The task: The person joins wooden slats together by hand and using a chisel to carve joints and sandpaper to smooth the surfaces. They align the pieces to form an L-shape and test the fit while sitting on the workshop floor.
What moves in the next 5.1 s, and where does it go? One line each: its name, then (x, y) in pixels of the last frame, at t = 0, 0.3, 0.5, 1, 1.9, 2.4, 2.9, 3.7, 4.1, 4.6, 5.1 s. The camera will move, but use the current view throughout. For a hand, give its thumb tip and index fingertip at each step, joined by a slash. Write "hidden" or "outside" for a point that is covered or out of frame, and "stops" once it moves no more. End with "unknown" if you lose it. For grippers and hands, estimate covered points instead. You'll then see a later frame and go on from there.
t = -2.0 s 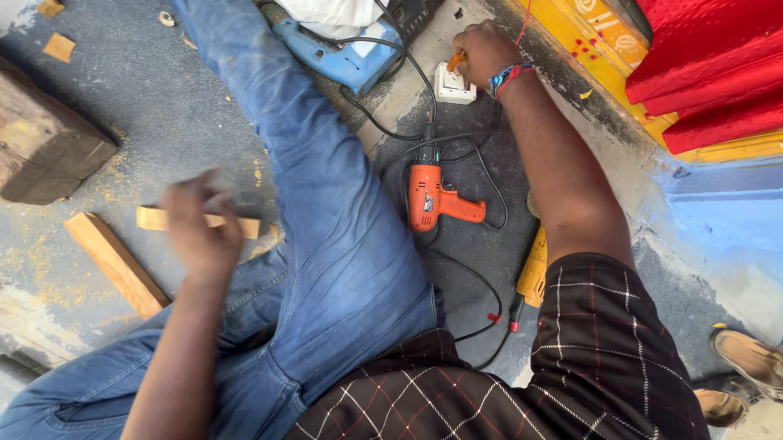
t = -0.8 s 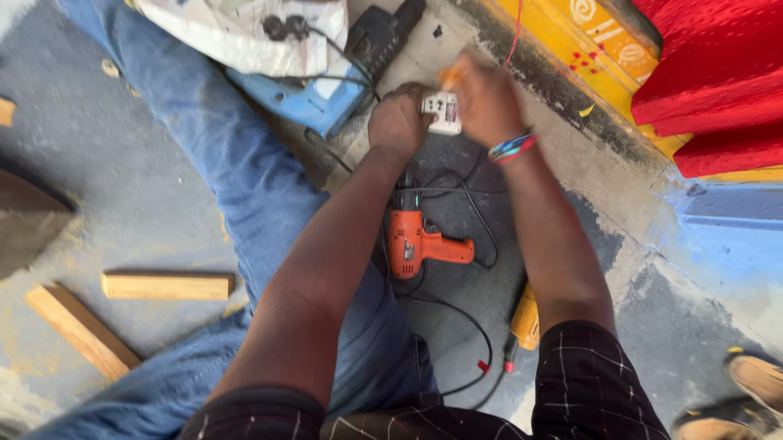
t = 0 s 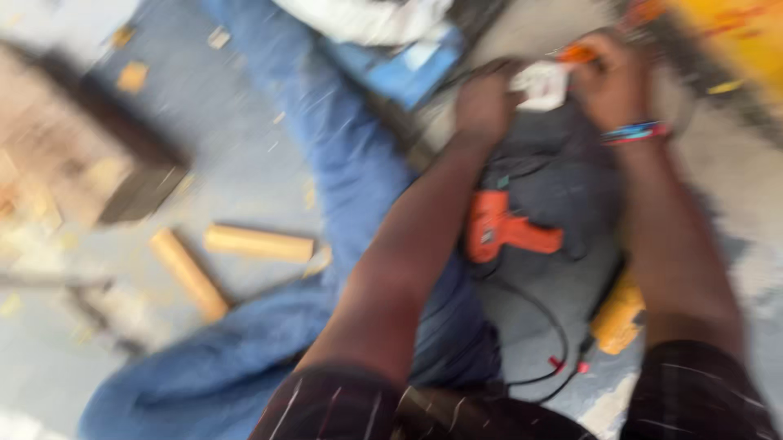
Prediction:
orange plug with thin black cord: (577, 55) (544, 78) (536, 85) hidden hidden hidden hidden hidden hidden hidden hidden
white woven tool bag: (367, 15) (367, 15) (367, 15) (367, 15) (367, 15) outside outside outside outside outside outside
left hand: (522, 94)/(519, 57) (522, 109)/(525, 68) (522, 111)/(527, 70) (542, 82)/(534, 68) outside outside outside outside outside outside outside
right hand: (576, 58)/(578, 46) (556, 82)/(546, 73) (552, 91)/(550, 86) (574, 83)/(570, 77) outside outside outside outside outside outside outside

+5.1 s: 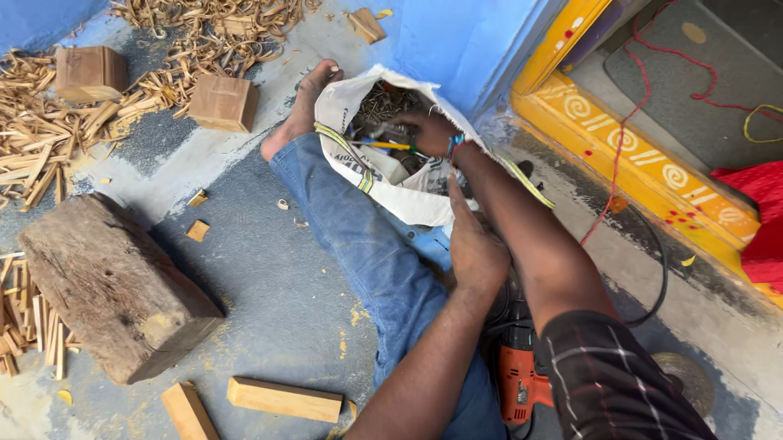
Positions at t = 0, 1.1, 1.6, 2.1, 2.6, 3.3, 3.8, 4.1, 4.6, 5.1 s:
white woven tool bag: (398, 144) (395, 153) (390, 161) (401, 167) (397, 167) (399, 167) (403, 174) (397, 169) (396, 171) (394, 178)
left hand: (497, 221)/(442, 179) (479, 224)/(441, 185) (513, 262)/(463, 205) (477, 248)/(449, 211) (463, 250)/(441, 215) (458, 252)/(437, 220) (458, 252)/(438, 221) (459, 252)/(439, 222) (460, 255)/(442, 224) (461, 256)/(446, 227)
right hand: (409, 137)/(392, 124) (417, 135)/(391, 123) (419, 164)/(396, 164) (407, 131)/(402, 122) (411, 142)/(400, 132) (408, 134)/(391, 115) (394, 135)/(380, 122) (403, 136)/(397, 124) (407, 143)/(399, 131) (383, 147)/(354, 143)

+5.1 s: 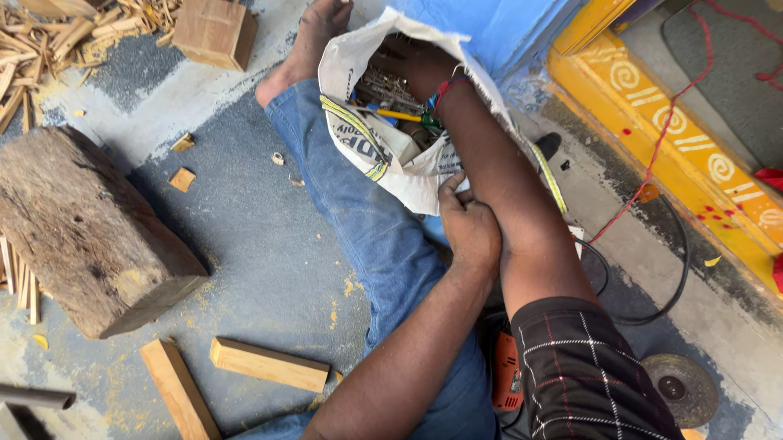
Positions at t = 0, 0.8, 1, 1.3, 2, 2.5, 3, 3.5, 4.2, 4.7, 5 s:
right hand: (403, 69)/(370, 59) (400, 69)/(378, 60) (401, 65)/(381, 54) (419, 70)/(420, 64) (421, 75)/(399, 54) (427, 68)/(416, 45) (424, 83)/(412, 64) (427, 56)/(416, 60) (438, 82)/(419, 67) (427, 81)/(422, 71) (423, 82)/(421, 73)

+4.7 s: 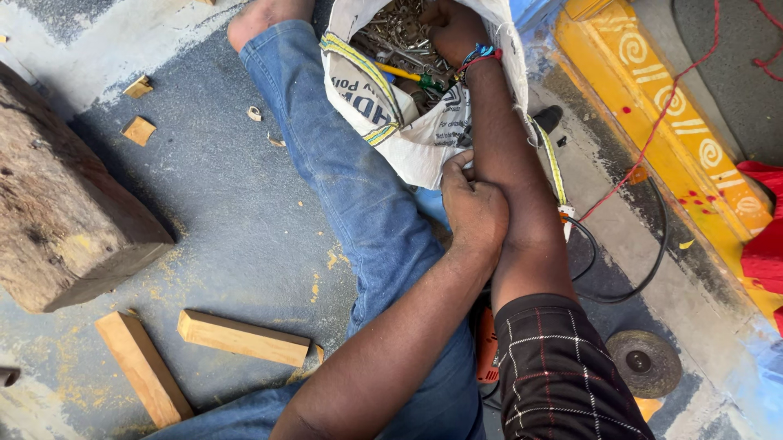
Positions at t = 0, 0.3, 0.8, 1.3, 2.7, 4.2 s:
white woven tool bag: (426, 76) (421, 78) (419, 79) (419, 82) (410, 89) (434, 102)
right hand: (430, 31)/(426, 18) (425, 33)/(424, 21) (424, 35)/(423, 27) (429, 40)/(421, 32) (423, 48)/(421, 40) (441, 35)/(441, 36)

